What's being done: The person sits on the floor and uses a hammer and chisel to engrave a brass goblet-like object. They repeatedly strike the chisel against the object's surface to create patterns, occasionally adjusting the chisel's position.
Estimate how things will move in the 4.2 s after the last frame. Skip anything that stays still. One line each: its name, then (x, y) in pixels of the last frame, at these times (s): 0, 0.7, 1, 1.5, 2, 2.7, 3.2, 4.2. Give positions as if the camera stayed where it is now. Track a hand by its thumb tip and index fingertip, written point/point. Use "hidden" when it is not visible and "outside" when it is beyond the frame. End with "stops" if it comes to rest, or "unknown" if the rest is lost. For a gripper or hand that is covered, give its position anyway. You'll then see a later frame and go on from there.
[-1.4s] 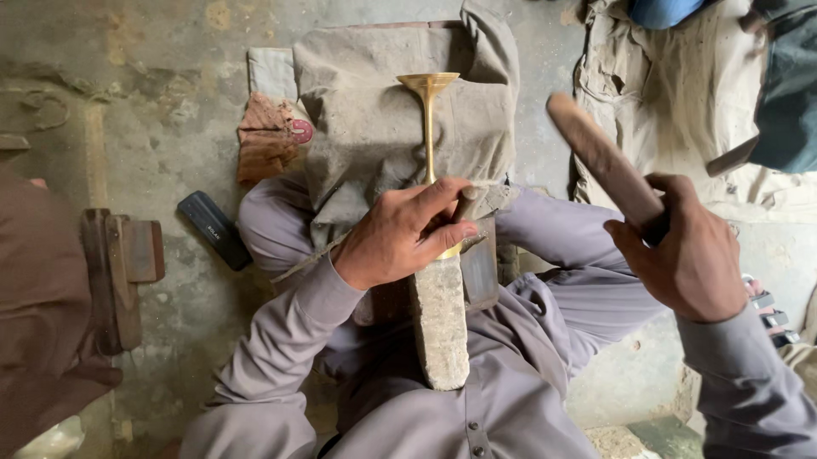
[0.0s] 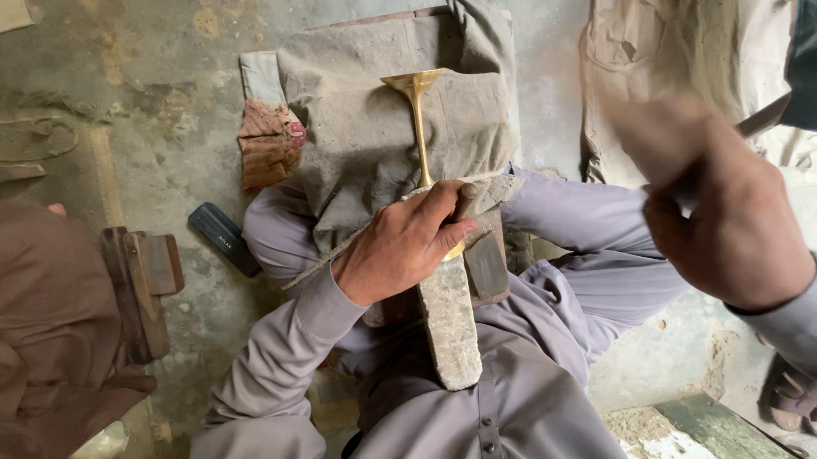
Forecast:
flat wooden mallet stick: (654, 143) (681, 98) (586, 172) (588, 170) (589, 165) (583, 164) (625, 126) (588, 154)
right hand: (655, 182)/(670, 125) (650, 180)/(659, 113) (648, 178)/(650, 121) (648, 183)/(650, 124) (647, 181)/(648, 122) (648, 172)/(647, 116) (647, 178)/(657, 127) (651, 163)/(649, 118)

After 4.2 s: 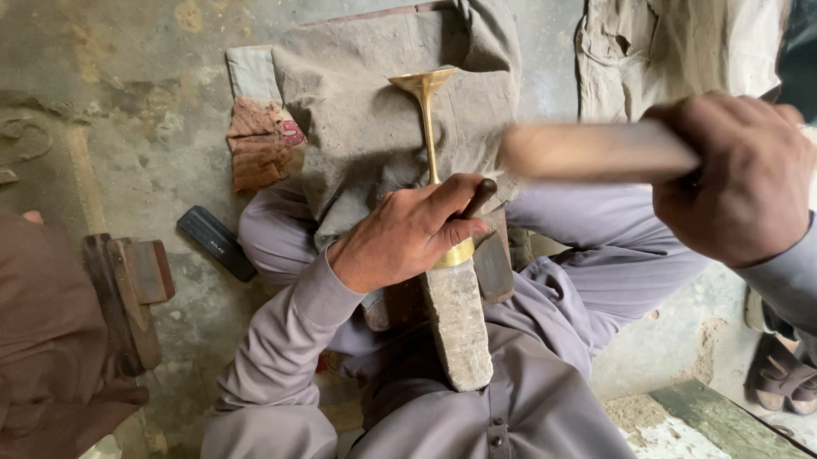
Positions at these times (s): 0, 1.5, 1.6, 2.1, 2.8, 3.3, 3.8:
flat wooden mallet stick: (606, 152) (615, 147) (653, 115) (614, 140) (627, 171) (532, 299) (532, 299)
small metal chisel: (474, 205) (473, 207) (474, 205) (470, 202) (352, 201) (309, 284) (359, 302)
left hand: (486, 228)/(478, 186) (481, 236)/(485, 185) (480, 236)/(484, 181) (475, 228)/(483, 178) (377, 209)/(368, 197) (325, 282)/(309, 269) (375, 303)/(362, 283)
right hand: (665, 160)/(665, 115) (635, 165)/(640, 134) (639, 161)/(648, 127) (645, 169)/(651, 134) (597, 228)/(617, 197) (666, 295)/(627, 324) (773, 347)/(733, 369)

